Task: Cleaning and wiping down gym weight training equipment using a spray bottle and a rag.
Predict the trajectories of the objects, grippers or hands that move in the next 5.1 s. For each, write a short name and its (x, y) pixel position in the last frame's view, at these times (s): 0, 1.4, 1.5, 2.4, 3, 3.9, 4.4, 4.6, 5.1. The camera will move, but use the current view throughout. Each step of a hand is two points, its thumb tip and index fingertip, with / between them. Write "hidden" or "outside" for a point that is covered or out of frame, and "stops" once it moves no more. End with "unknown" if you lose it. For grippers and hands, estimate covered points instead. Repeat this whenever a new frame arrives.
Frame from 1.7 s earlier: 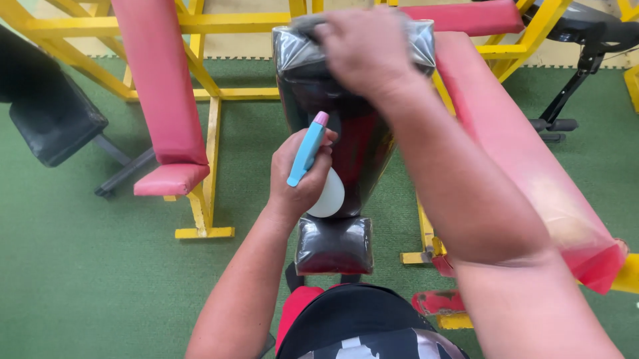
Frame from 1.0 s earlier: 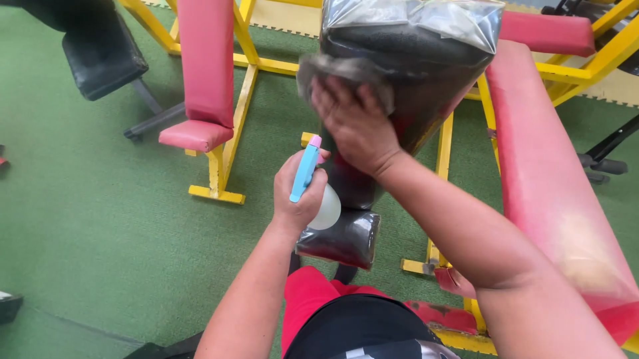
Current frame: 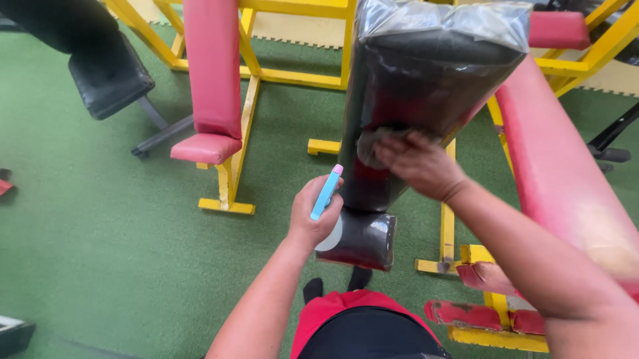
white spray bottle with blue trigger head: (326, 215) (389, 188) (389, 191) (395, 186) (387, 194) (304, 209) (293, 220) (287, 219) (291, 214)
gray cleaning rag: (387, 148) (434, 72) (399, 125) (463, 83) (463, 135) (383, 152) (364, 146) (356, 172) (337, 153)
left hand: (335, 196)/(337, 182) (404, 162)/(402, 153) (402, 163)/(402, 154) (410, 161)/(410, 150) (403, 170)/(405, 162) (323, 191)/(331, 182) (313, 199)/(318, 189) (306, 199)/(312, 189) (308, 197)/(312, 188)
right hand: (401, 166)/(381, 150) (429, 115)/(415, 86) (407, 160)/(393, 145) (465, 114)/(453, 90) (450, 147)/(476, 117) (409, 144)/(402, 134) (356, 163)/(353, 148) (354, 180)/(349, 173) (336, 168)/(331, 159)

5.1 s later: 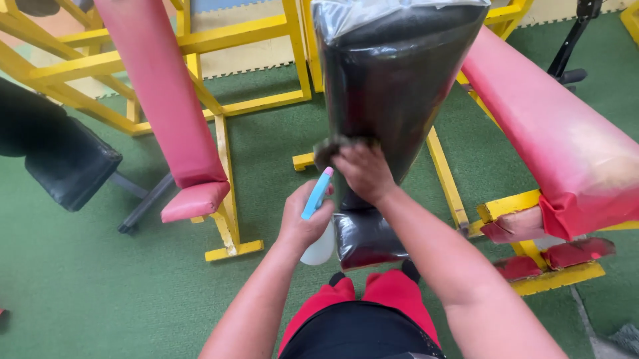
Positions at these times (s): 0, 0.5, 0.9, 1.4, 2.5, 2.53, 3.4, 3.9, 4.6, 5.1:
white spray bottle with blue trigger head: (316, 226) (413, 216) (507, 230) (565, 246) (465, 274) (464, 274) (436, 274) (389, 261) (345, 265) (327, 274)
gray cleaning rag: (341, 152) (539, 142) (580, 169) (589, 186) (465, 203) (464, 195) (442, 208) (397, 208) (379, 198) (316, 207)
left hand: (328, 203)/(329, 193) (430, 194)/(429, 184) (531, 212)/(525, 209) (586, 231)/(581, 225) (477, 249)/(472, 243) (476, 249)/(471, 243) (433, 249)/(426, 246) (385, 235)/(380, 237) (347, 244)/(343, 242) (327, 252)/(325, 250)
right hand: (345, 167)/(337, 159) (538, 152)/(538, 145) (566, 187)/(574, 173) (580, 202)/(581, 191) (481, 202)/(471, 196) (483, 194)/(473, 188) (447, 206)/(442, 202) (407, 211)/(404, 206) (385, 206)/(382, 198) (324, 215)/(317, 207)

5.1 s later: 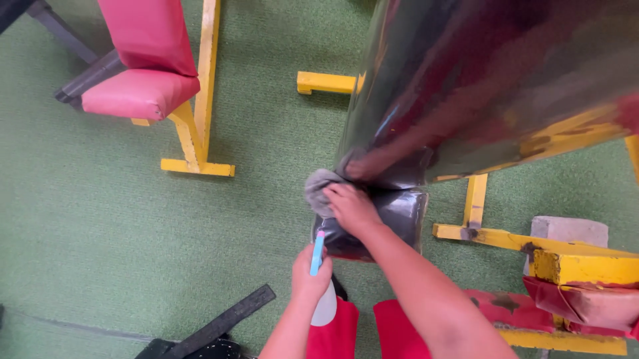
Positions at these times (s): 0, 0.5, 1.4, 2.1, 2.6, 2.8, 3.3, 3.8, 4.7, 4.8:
white spray bottle with blue trigger head: (319, 285) (321, 290) (340, 293) (350, 271) (361, 252) (349, 264) (344, 281) (348, 272) (338, 289) (329, 291)
gray cleaning rag: (326, 191) (330, 216) (422, 199) (400, 188) (396, 205) (369, 193) (367, 191) (383, 192) outside (559, 141)
left hand: (326, 257)/(324, 251) (326, 267)/(322, 257) (349, 270)/(346, 258) (363, 247)/(358, 238) (374, 224)/(367, 217) (362, 239)/(357, 228) (357, 250)/(352, 244) (361, 247)/(356, 241) (355, 252)/(350, 243) (349, 254)/(343, 244)
right hand: (334, 205)/(327, 190) (333, 239)/(322, 227) (435, 198)/(435, 198) (414, 189)/(406, 181) (391, 207)/(388, 200) (382, 198)/(378, 195) (377, 183)/(376, 175) (391, 190)/(389, 181) outside (522, 194)/(572, 160)

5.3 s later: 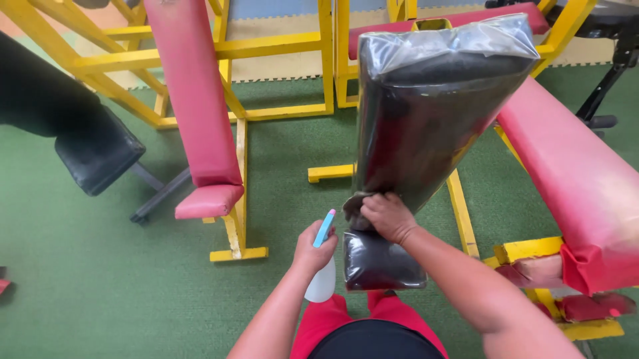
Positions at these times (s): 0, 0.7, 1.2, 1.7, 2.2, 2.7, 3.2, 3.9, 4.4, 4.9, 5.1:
white spray bottle with blue trigger head: (321, 262) (315, 254) (355, 276) (494, 313) (520, 316) (502, 270) (524, 230) (594, 233) (606, 230) (622, 245) (621, 252)
gray cleaning rag: (362, 207) (379, 194) (411, 197) (568, 323) (576, 249) (519, 227) (522, 223) (608, 182) (628, 167) (621, 153) (597, 179)
left hand: (334, 235)/(330, 232) (337, 233)/(335, 229) (378, 259)/(377, 252) (520, 302)/(516, 293) (542, 299)/(536, 292) (518, 254)/(513, 247) (537, 213)/(531, 207) (607, 211)/(592, 203) (615, 204)/(590, 186) (627, 220)/(588, 199) (627, 226)/(582, 206)
right hand: (370, 215)/(366, 211) (379, 207)/(372, 200) (414, 204)/(419, 189) (575, 327)/(574, 320) (590, 262)/(585, 251) (528, 227)/(525, 226) (528, 227)/(524, 224) (612, 196)/(606, 188) (628, 177)/(617, 169) (621, 163)/(611, 154) (605, 193)/(588, 187)

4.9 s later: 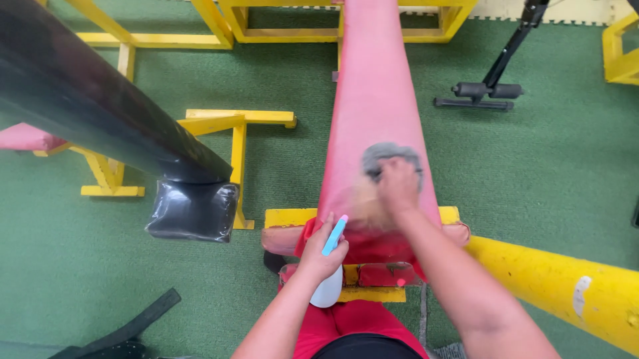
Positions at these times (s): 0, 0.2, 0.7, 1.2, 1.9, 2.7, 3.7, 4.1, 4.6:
white spray bottle with blue trigger head: (329, 268) (325, 275) (324, 278) (357, 283) (370, 304) (302, 356) (364, 328) (364, 327) (347, 334)
gray cleaning rag: (390, 164) (343, 192) (350, 206) (398, 212) (468, 235) (372, 271) (417, 267) (403, 274) (413, 265)
left hand: (344, 243)/(330, 212) (341, 249)/(323, 219) (339, 250)/(319, 218) (378, 259)/(366, 223) (394, 284)/(385, 244) (320, 330)/(312, 295) (378, 310)/(373, 304) (375, 307)/(371, 303) (356, 316)/(355, 310)
right hand: (386, 175)/(381, 163) (343, 210)/(332, 200) (344, 231)/(342, 214) (396, 228)/(390, 215) (470, 241)/(472, 231) (382, 271)/(384, 262) (427, 277)/(425, 264) (395, 286)/(391, 272) (408, 277)/(407, 263)

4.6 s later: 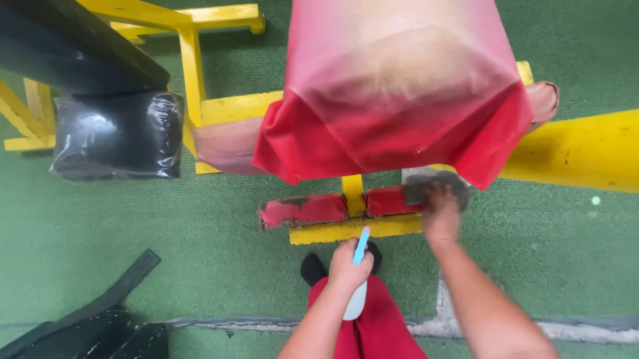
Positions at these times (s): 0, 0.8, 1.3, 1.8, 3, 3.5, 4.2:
white spray bottle with blue trigger head: (355, 279) (289, 300) (260, 333) (282, 320) (175, 338) outside outside
gray cleaning rag: (435, 190) (333, 216) (333, 231) (295, 250) (220, 204) outside outside
left hand: (366, 255)/(364, 249) (296, 267)/(294, 265) (269, 306)/(267, 298) (293, 294)/(292, 285) (171, 296)/(164, 267) outside outside
right hand: (430, 206)/(427, 189) (323, 229)/(318, 213) (343, 249)/(333, 237) (302, 271)/(296, 259) (233, 189)/(218, 185) outside outside

